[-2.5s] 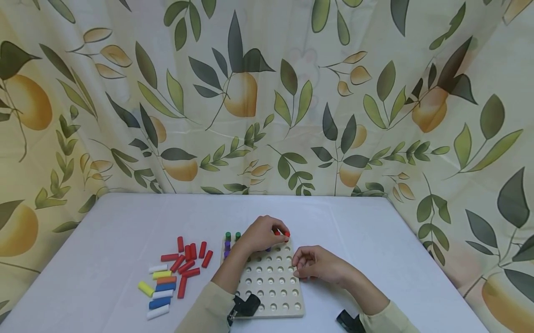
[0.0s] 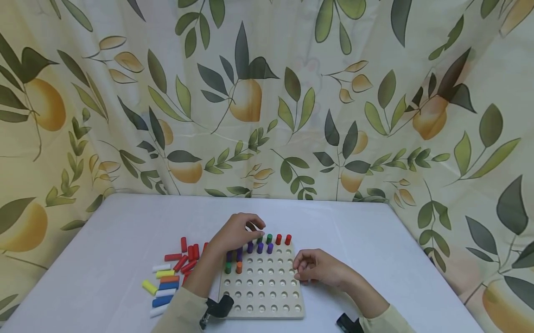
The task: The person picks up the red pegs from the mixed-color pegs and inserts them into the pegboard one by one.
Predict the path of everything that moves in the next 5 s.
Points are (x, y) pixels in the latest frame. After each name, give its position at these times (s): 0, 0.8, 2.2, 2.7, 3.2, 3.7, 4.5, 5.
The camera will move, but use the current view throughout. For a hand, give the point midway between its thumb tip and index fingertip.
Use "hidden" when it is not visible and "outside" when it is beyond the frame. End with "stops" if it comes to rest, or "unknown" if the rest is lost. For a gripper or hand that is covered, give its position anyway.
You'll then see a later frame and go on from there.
left hand: (274, 231) (249, 228) (199, 234) (192, 241) stops

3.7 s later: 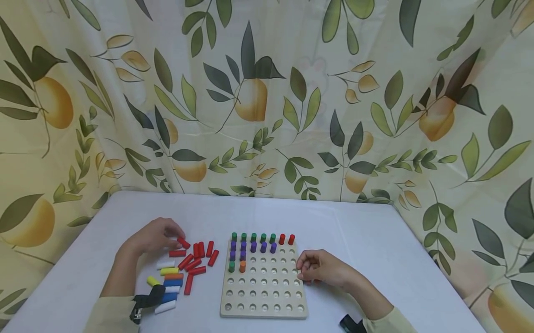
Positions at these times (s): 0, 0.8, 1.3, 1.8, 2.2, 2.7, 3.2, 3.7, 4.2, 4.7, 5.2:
red peg: (183, 242) (183, 239) (182, 238) (183, 237) (182, 236) (182, 235) (181, 230) (183, 224) (187, 219) (192, 219) (198, 218)
left hand: (193, 242) (196, 242) (197, 241) (198, 241) (195, 240) (195, 239) (194, 235) (195, 227) (199, 222) (204, 222) (210, 221)

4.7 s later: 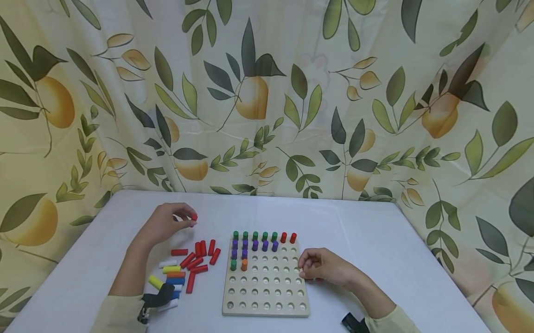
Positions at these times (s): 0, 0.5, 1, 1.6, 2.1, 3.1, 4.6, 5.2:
red peg: (194, 217) (200, 217) (214, 218) (224, 222) (236, 223) (258, 230) (282, 237) (287, 240)
left hand: (206, 221) (211, 220) (225, 222) (236, 225) (248, 227) (269, 234) (294, 239) (298, 243)

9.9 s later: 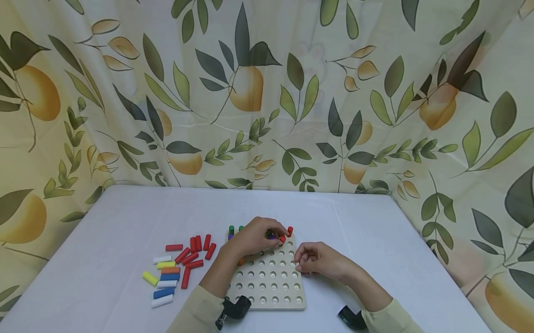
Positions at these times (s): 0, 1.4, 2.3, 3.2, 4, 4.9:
left hand: (294, 239) (294, 238) (296, 238) (280, 232) (261, 229) (246, 228)

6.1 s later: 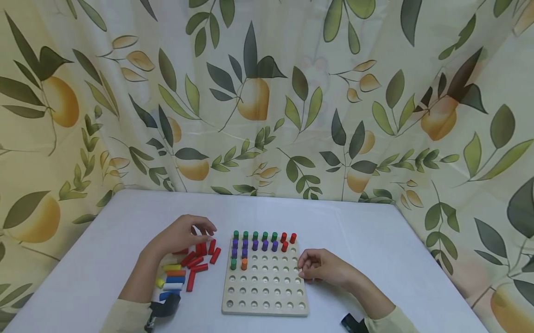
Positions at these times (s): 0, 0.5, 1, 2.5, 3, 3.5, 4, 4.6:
red peg: (180, 252) (180, 252) (180, 252) (181, 251) (182, 250) (182, 250) (181, 249) (177, 236)
left hand: (223, 236) (208, 239) (197, 241) (195, 252) (195, 252) (195, 253) (194, 253) (191, 244)

